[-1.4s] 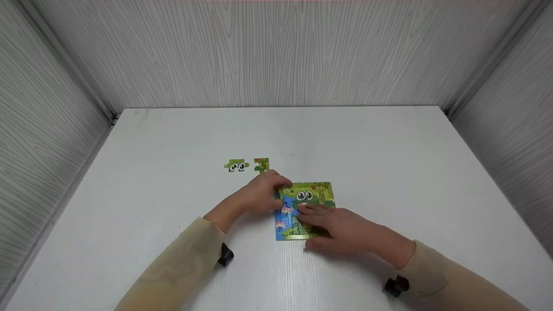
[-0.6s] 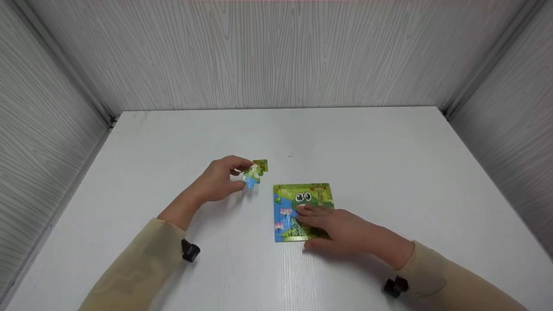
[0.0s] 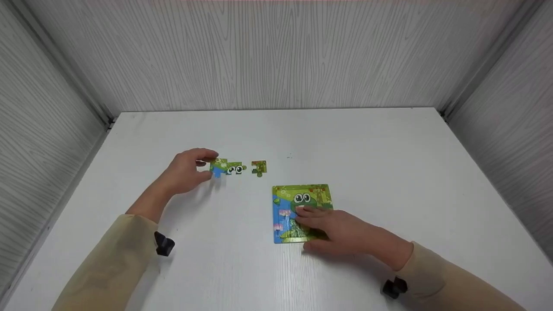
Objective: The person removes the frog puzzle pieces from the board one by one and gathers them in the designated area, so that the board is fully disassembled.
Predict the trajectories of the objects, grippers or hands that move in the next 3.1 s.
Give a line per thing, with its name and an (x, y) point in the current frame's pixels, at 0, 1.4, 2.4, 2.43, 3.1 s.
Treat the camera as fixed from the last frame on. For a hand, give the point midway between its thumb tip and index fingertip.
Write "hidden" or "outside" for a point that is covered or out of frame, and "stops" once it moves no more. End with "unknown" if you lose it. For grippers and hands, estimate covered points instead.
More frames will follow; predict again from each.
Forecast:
left hand: (212, 160) (202, 164) (201, 164) (201, 164) (200, 157)

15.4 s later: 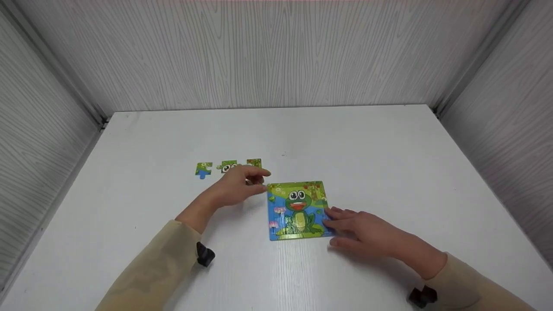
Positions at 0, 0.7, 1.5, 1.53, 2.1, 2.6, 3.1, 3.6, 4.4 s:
left hand: (266, 178) (293, 198) (292, 198) (292, 198) (292, 199) (293, 198) (296, 201) stops
right hand: (323, 229) (323, 228) (310, 229) stops

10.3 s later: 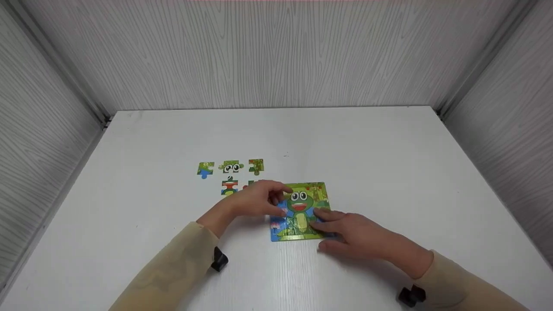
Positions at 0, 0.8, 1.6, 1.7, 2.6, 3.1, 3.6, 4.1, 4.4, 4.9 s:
blue puzzle piece with pink lotus: (284, 210) (283, 211) (284, 209) (285, 209) (283, 208) (283, 207) (277, 200) (241, 185) (224, 183) (207, 185)
left hand: (286, 199) (284, 206) (284, 205) (284, 205) (283, 207) (284, 205) (276, 196) (241, 182) (224, 180) (206, 182)

